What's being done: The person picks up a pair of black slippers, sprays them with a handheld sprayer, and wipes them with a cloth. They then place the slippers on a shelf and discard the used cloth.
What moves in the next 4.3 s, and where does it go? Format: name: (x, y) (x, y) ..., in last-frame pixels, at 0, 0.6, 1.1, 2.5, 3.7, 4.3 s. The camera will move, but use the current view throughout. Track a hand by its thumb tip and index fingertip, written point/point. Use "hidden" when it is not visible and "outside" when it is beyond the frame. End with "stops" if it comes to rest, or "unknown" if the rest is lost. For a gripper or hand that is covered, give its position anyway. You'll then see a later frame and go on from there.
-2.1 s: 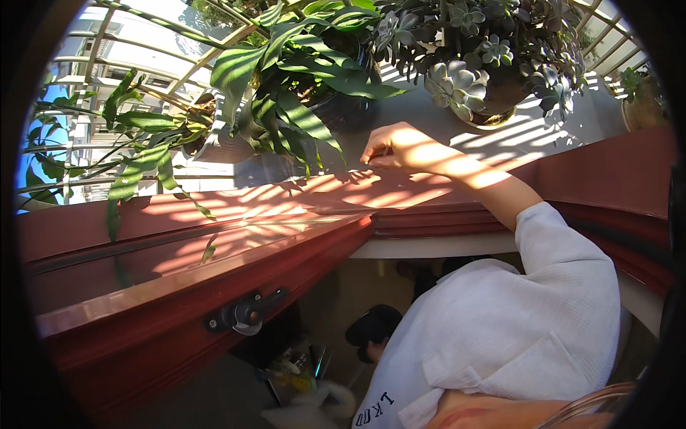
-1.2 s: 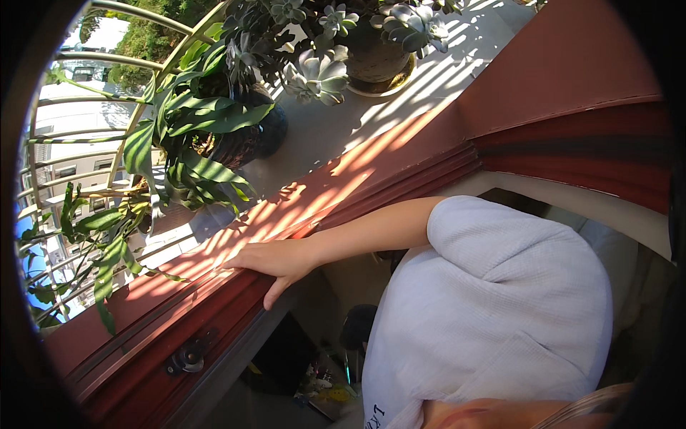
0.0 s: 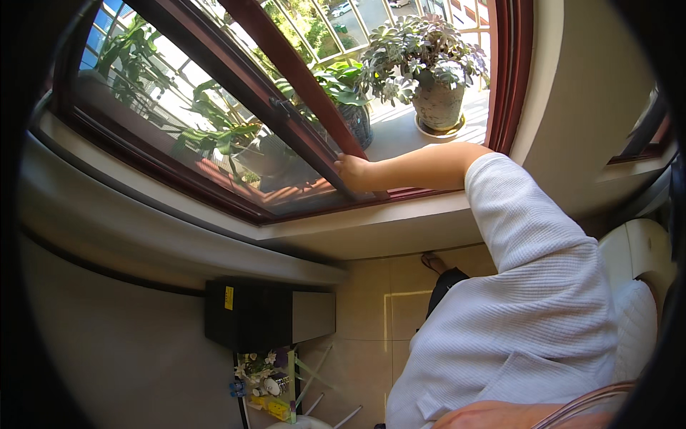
red-framed sliding window screen: (209, 129) (400, 92) hidden hidden hidden hidden
pair of black slippers: (376, 362) (394, 388) (445, 399) outside hidden hidden
left hand: (375, 352)/(372, 360) (378, 392)/(387, 387) (432, 412)/(446, 404) outside unknown
right hand: (357, 185)/(354, 179) (487, 144)/(489, 140) (448, 241)/(442, 235) (321, 413)/(320, 410) outside outside

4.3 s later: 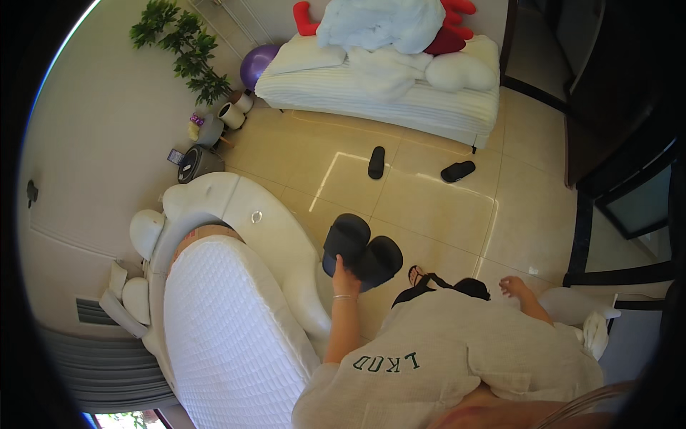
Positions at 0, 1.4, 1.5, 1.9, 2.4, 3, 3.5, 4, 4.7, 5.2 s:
pair of black slippers: (362, 253) (400, 181) (394, 177) (381, 182) (388, 149) (485, 96) (586, 108) (630, 139) (662, 167) (662, 185)
pair of black slippers: (458, 171) (452, 175) (421, 173) (399, 182) (549, 224) (533, 253) (577, 232) (605, 210) (632, 223) (630, 243)
left hand: (338, 255)/(350, 254) (394, 179)/(395, 190) (390, 175)/(390, 185) (373, 183)/(379, 191) (373, 140)/(379, 149) (475, 72)/(481, 84) (588, 92)/(591, 105) (632, 123)/(633, 134) (664, 154)/(661, 161) (663, 172)/(660, 180)
right hand: (500, 283)/(502, 281) (438, 170)/(441, 162) (415, 170)/(413, 161) (403, 176)/(401, 173) (546, 195)/(551, 207) (552, 220)/(551, 240) (606, 210)/(596, 220) (637, 198)/(629, 200) (656, 210)/(650, 214) (656, 226)/(652, 232)

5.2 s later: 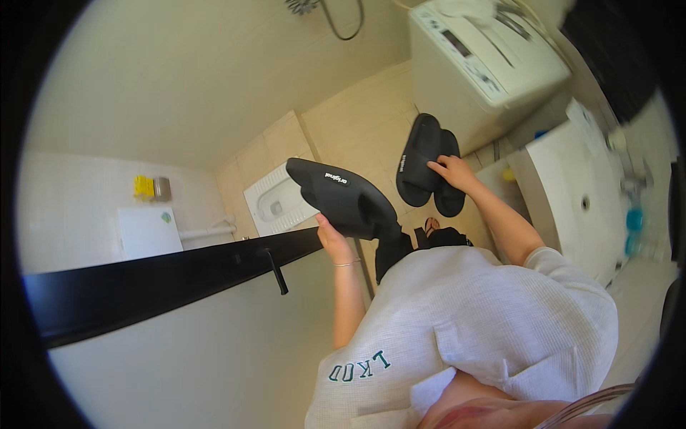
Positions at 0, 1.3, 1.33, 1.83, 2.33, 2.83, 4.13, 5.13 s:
pair of black slippers: (343, 201) (258, 172) (258, 171) (266, 168) (259, 167) (262, 174) (259, 183) (265, 185)
pair of black slippers: (430, 164) (297, 128) stops
dark gray handheld sprayer: hidden outside outside outside outside (247, 139) (246, 141) (249, 147)
left hand: (314, 218)/(332, 206) (237, 182)/(252, 186) (237, 179)/(252, 184) (260, 156)/(267, 165) (263, 160)/(259, 175) (274, 165)/(269, 174) (251, 194)/(259, 186) (258, 192)/(261, 183)
right hand: (429, 166)/(438, 168) (323, 97)/(325, 96) (338, 92)/(342, 90) outside outside (247, 136)/(255, 136) (245, 140)/(253, 142) (247, 143)/(258, 144)

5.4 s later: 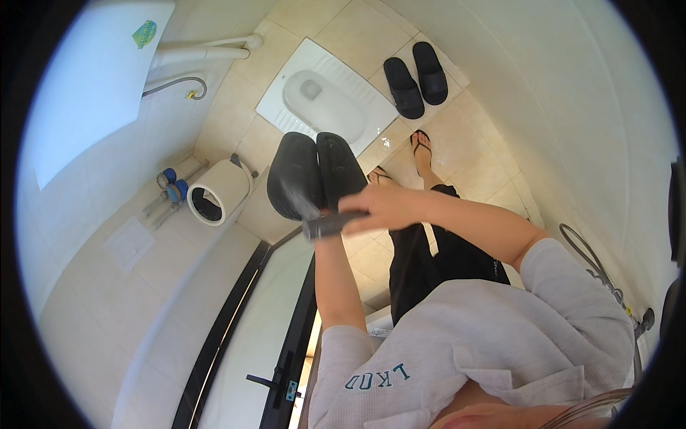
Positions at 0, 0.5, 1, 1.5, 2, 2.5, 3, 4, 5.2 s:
pair of black slippers: (316, 175) (307, 177) (325, 166) (321, 155) (330, 155) (319, 153) (329, 158) (317, 182) (340, 176)
dark gray handheld sprayer: (337, 222) (379, 169) (381, 140) (379, 183) (378, 162) (382, 146) (353, 160) (367, 221) (390, 186)
left hand: (298, 184)/(309, 165) (291, 182)/(303, 163) (298, 176)/(316, 169) (334, 159)/(325, 158) (353, 179)/(348, 166) (318, 166)/(315, 165) (316, 175)/(321, 162) (305, 190)/(317, 172) (337, 180)/(335, 184)
right hand: (350, 227)/(358, 217) (383, 190)/(390, 194) (383, 146)/(387, 160) (389, 170)/(392, 177) (374, 168)/(379, 174) (380, 167)/(386, 174) (370, 166)/(378, 174) (374, 233)/(379, 225) (396, 187)/(399, 194)

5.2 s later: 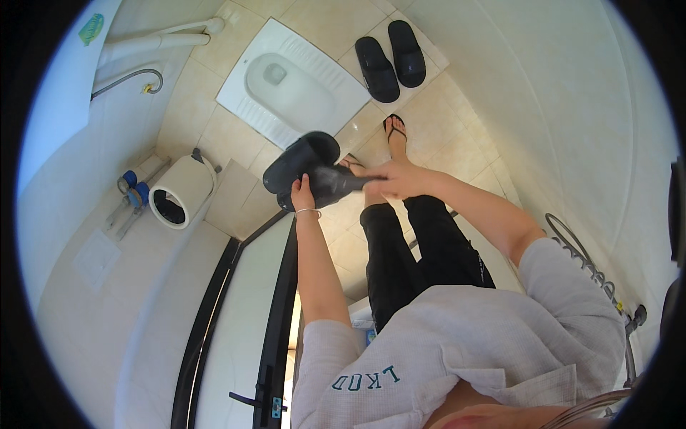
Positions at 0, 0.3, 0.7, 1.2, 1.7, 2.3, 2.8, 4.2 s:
pair of black slippers: (307, 169) (294, 180) (282, 159) stops
pair of black slippers: (391, 61) (391, 61) (391, 61) (401, 51) (377, 85) hidden hidden hidden
dark gray handheld sprayer: (362, 182) (446, 121) (436, 125) (463, 128) (448, 175) (337, 205) (359, 186) (347, 229)
left hand: (304, 173)/(302, 178) (306, 183)/(298, 183) (318, 142)/(309, 131) (402, 77)/(401, 53) (379, 109)/(368, 102) unknown
right hand: (370, 184)/(373, 190) (445, 126)/(441, 134) (440, 130)/(440, 136) (460, 135)/(461, 133) (462, 176)/(456, 172) (349, 221)/(353, 196) (367, 214)/(372, 192) (363, 262)/(366, 228)

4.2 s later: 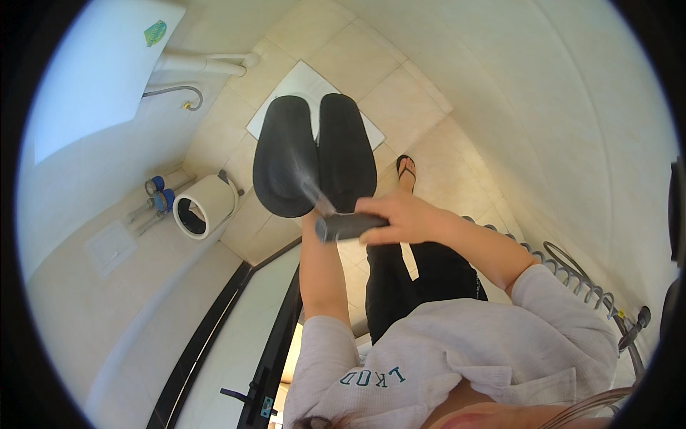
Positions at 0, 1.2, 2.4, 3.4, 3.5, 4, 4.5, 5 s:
pair of black slippers: (302, 189) (302, 189) (302, 189) (302, 189) (302, 189) (302, 189) (309, 188) (323, 183)
pair of black slippers: hidden (336, 176) (315, 232) (360, 183) (367, 179) (383, 130) (382, 119) (382, 119)
dark gray handheld sprayer: (352, 226) (389, 194) (449, 156) (404, 168) (388, 193) (480, 127) (400, 144) (350, 196)
right hand: (362, 251)/(367, 229) (401, 193)/(399, 200) (452, 148)/(442, 167) (399, 184)/(397, 191) (399, 200)/(401, 205) (485, 125)/(478, 138) (406, 139)/(407, 152) (359, 189)/(359, 189)

